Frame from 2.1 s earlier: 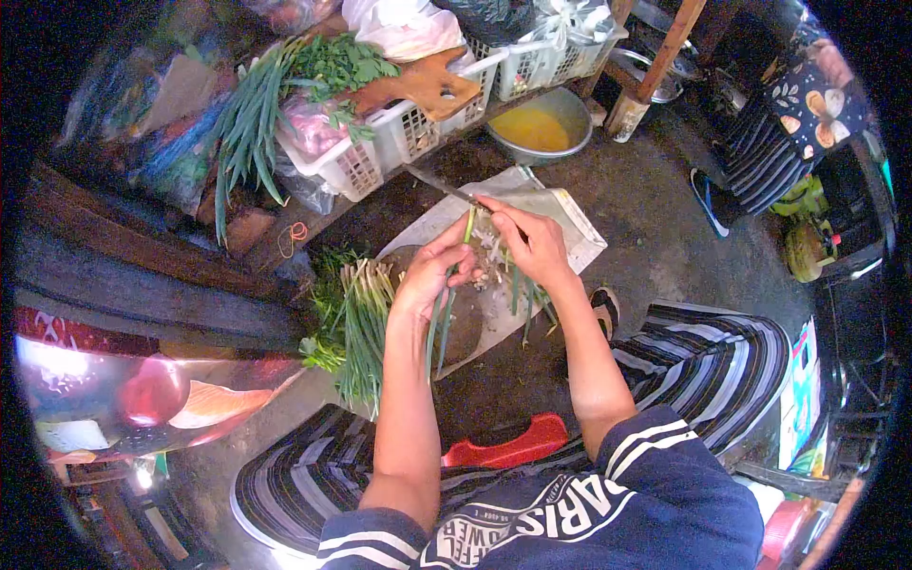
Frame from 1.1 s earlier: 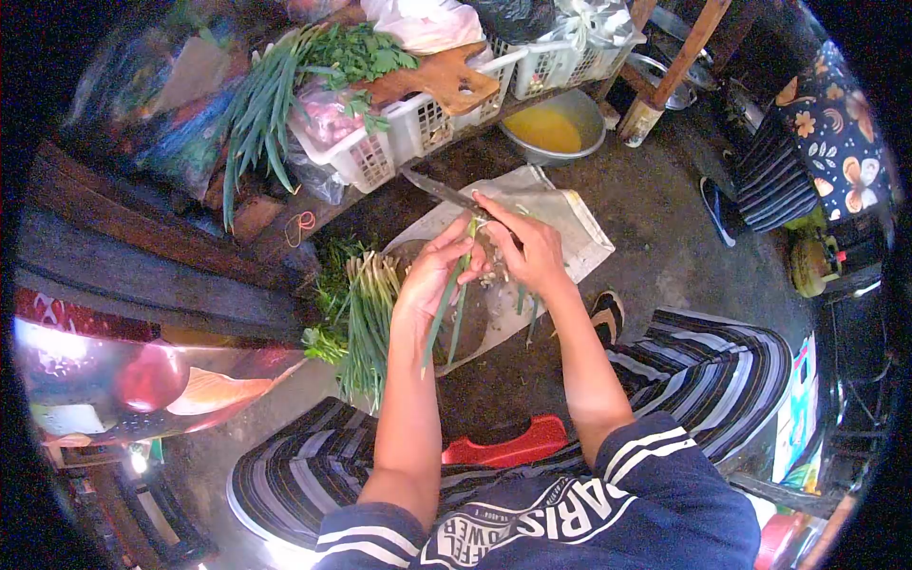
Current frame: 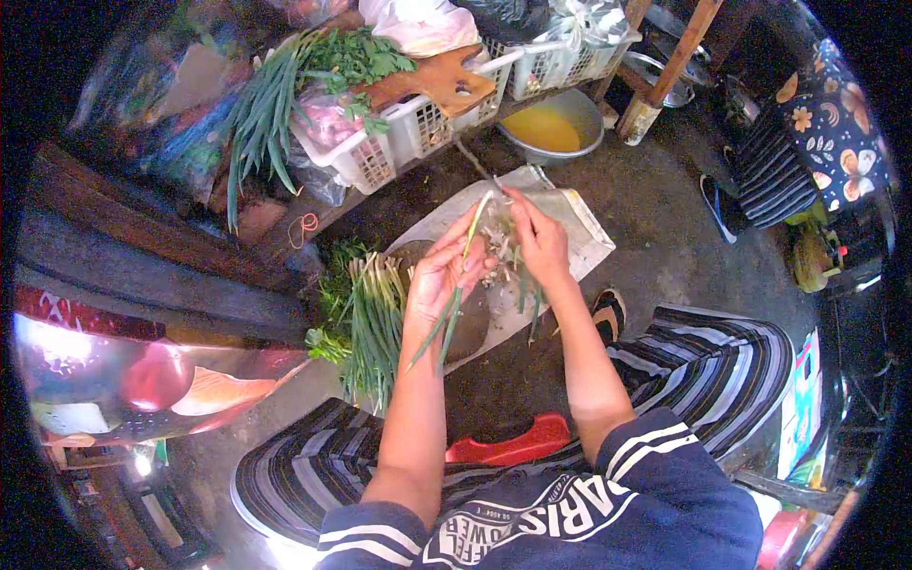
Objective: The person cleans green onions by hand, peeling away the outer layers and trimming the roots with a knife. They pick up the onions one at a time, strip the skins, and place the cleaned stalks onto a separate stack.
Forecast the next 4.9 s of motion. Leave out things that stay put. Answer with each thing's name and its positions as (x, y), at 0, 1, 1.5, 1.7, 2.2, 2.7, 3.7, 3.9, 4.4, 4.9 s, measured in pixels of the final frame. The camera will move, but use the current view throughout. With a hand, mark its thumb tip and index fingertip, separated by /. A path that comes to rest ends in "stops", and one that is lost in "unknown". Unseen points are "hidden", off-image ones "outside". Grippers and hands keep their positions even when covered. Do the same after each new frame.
knife with wooden handle: (494, 184) (476, 244) (425, 276) (447, 262) (490, 226) (544, 204) (532, 203) (566, 198) (579, 210) (579, 221)
green onion: hidden (423, 318) (441, 325) (442, 317) (453, 309) (476, 297) (477, 280) (482, 284) (473, 288) (391, 278)
left hand: (462, 240)/(482, 207) (272, 62)/(268, 38) (318, 256)/(328, 246) (396, 288)/(403, 282) (462, 275)/(468, 276) (472, 277)/(481, 268) (483, 274)/(483, 265) (486, 282)/(488, 274) (470, 292)/(475, 284) (377, 296)/(386, 284)
right hand: (515, 212)/(512, 186) (476, 267)/(486, 264) (423, 295)/(440, 291) (435, 281)/(446, 284) (471, 254)/(478, 256) (534, 230)/(543, 230) (512, 226)/(511, 229) (546, 212)/(544, 214) (558, 220)/(556, 223) (565, 228)/(564, 232)

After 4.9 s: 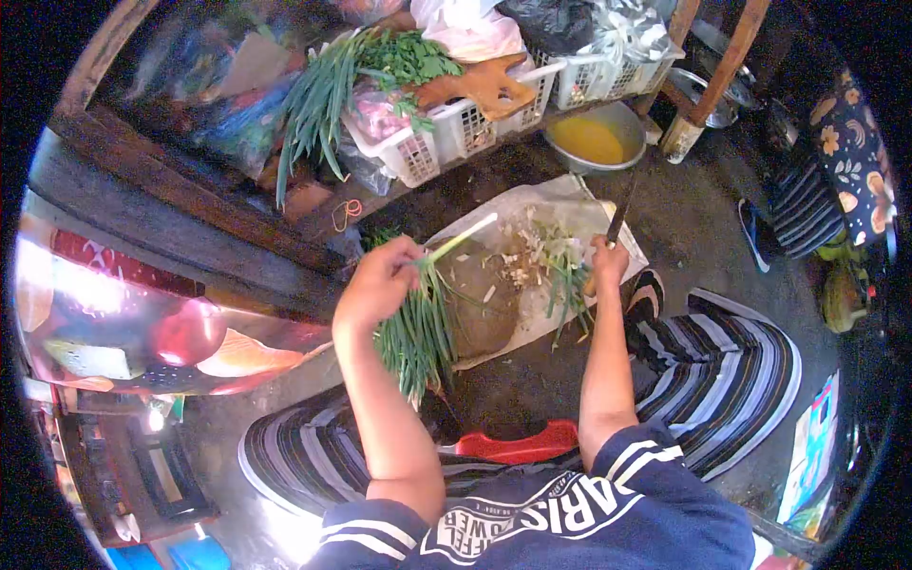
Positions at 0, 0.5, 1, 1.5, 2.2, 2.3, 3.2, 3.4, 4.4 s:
knife with wooden handle: (613, 232) (557, 253) (457, 281) (496, 246) (498, 220) (522, 211) (507, 216) (534, 207) (546, 201)
left hand: (409, 280)/(419, 270) (297, 68)/(291, 57) (323, 209)/(329, 198) (476, 260)/(479, 258) (478, 263)/(475, 261) (481, 262)/(479, 260) (486, 265)/(481, 264) (486, 261)/(481, 261) (484, 259)/(485, 257)
right hand: (598, 238)/(597, 242) (546, 266)/(557, 269) (447, 294)/(458, 289) (478, 267)/(481, 262) (489, 242)/(498, 242) (507, 232)/(514, 235) (503, 234)/(511, 236) (517, 227)/(520, 230) (537, 224)/(543, 228)

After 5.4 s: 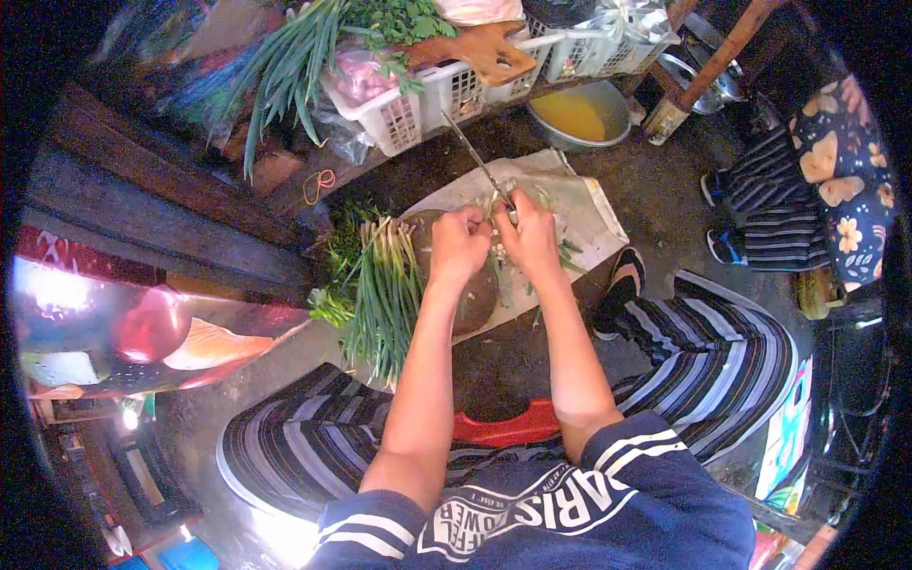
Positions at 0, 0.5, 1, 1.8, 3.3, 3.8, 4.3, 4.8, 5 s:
knife with wooden handle: (490, 177) (527, 175) (471, 200) (507, 182) (474, 236) (434, 242) (488, 214) (506, 204) (523, 194)
green onion: (487, 239) (474, 248) (465, 249) (468, 254) hidden hidden hidden hidden hidden
green onion: hidden hidden hidden hidden hidden (427, 277) (464, 251) (474, 246) (473, 253)
left hand: (483, 223)/(481, 226) (479, 233)/(479, 239) (473, 225)/(472, 222) (478, 221)/(475, 221) (278, 27)/(271, 7) (333, 221)/(339, 213) (461, 244)/(460, 247) (471, 236)/(482, 243) (470, 238)/(482, 248)
right hand: (498, 207)/(510, 205) (508, 204)/(515, 195) (490, 230)/(495, 218) (497, 212)/(502, 216) (453, 260)/(463, 256) (419, 258)/(431, 257) (466, 222)/(471, 225) (484, 213)/(485, 216) (506, 200)/(507, 204)

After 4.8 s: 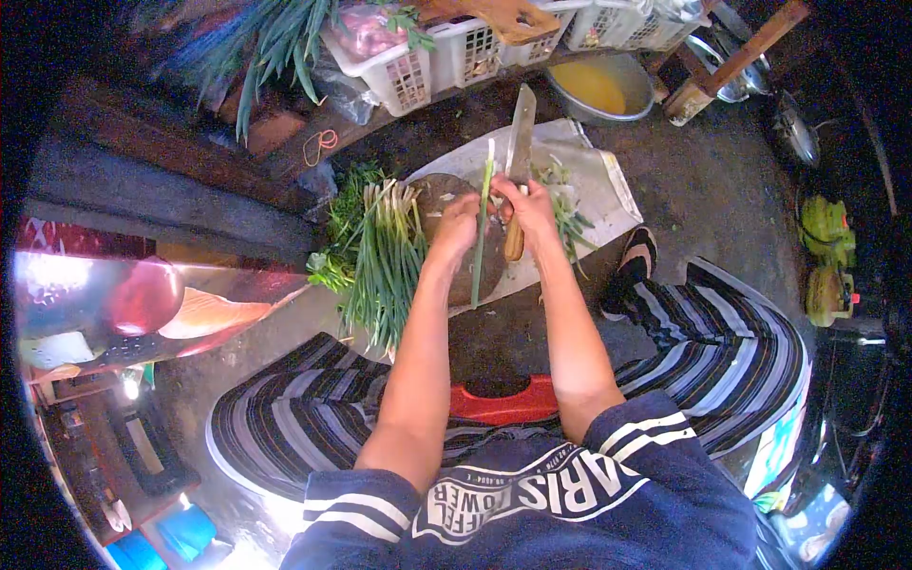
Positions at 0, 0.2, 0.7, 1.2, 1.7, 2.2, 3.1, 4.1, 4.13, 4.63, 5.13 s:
knife with wooden handle: (519, 171) (538, 162) (561, 159) (521, 163) (531, 155) (546, 145) (587, 149) (544, 146) (548, 146) (516, 151) (515, 145)
green onion: (483, 214) (481, 221) (481, 207) (486, 203) (491, 196) (500, 191) (493, 210) (474, 212) (473, 211) (475, 219) (472, 219)
left hand: (480, 203)/(491, 211) (479, 205)/(491, 216) (478, 196)/(493, 201) (488, 194)/(495, 196) (495, 195)/(490, 197) (500, 199)/(495, 190) (501, 204)/(497, 205) (484, 203)/(489, 177) (482, 203)/(487, 178) (487, 200)/(492, 179) (480, 189)/(492, 170)
right hand: (495, 180)/(496, 182) (519, 168)/(520, 172) (543, 172)/(548, 170) (496, 177)/(493, 175) (503, 172)/(508, 173) (523, 157)/(529, 163) (568, 156)/(569, 165) (551, 168)/(547, 150) (555, 167)/(552, 150) (529, 170)/(531, 140) (530, 171)/(527, 143)

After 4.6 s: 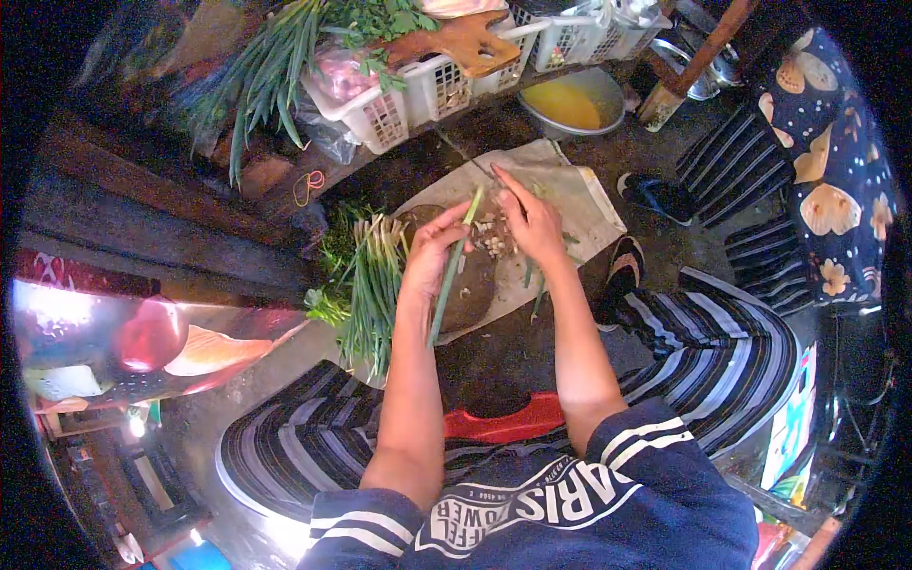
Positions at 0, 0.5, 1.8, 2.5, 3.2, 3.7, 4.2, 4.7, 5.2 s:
knife with wooden handle: (492, 178) (489, 172) hidden (479, 220) (503, 197) (536, 206) (600, 196) (522, 183) (550, 174)
green onion: hidden hidden hidden (463, 258) (466, 236) (473, 226) (462, 232) (480, 236) (484, 251)

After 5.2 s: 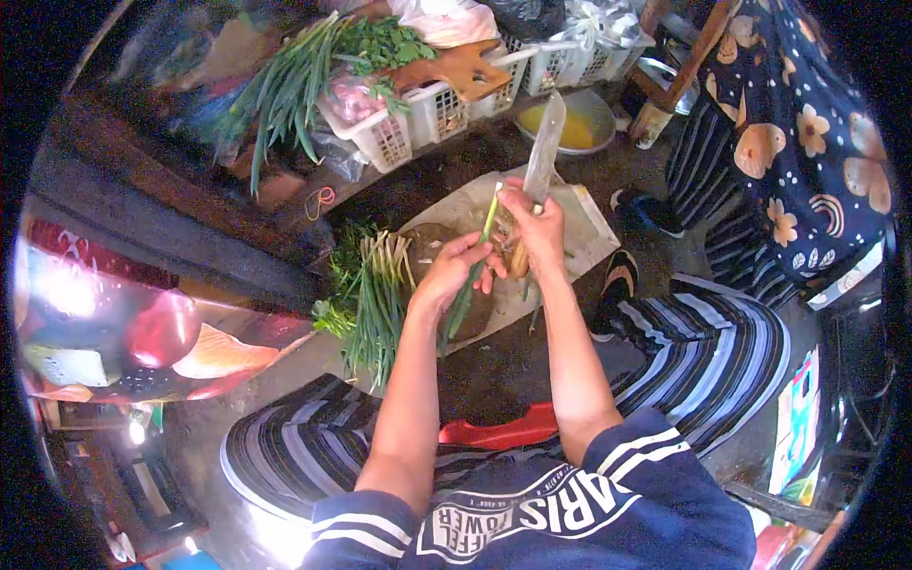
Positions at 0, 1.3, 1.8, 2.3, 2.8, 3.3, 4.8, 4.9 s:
knife with wooden handle: (536, 185) (554, 191) (465, 247) (456, 248) (476, 218) (482, 202) (468, 246) (437, 259)
green onion: (479, 255) (327, 119) hidden hidden hidden hidden hidden hidden
green onion: (431, 291) (431, 291) (431, 291) (442, 304) (437, 258) (446, 248) hidden hidden
left hand: (489, 244)/(501, 247) (326, 141)/(333, 105) (272, 64)/(267, 39) (385, 241)/(389, 234) (440, 248)/(448, 246) (459, 242)/(456, 243) (263, 72)/(262, 52) (252, 76)/(253, 56)
right hand: (503, 193)/(509, 188) (535, 206)/(538, 196) (456, 272)/(463, 268) (445, 263)/(455, 267) (457, 230)/(459, 235) (464, 223)/(471, 226) (451, 269)/(461, 270) (433, 275)/(445, 276)

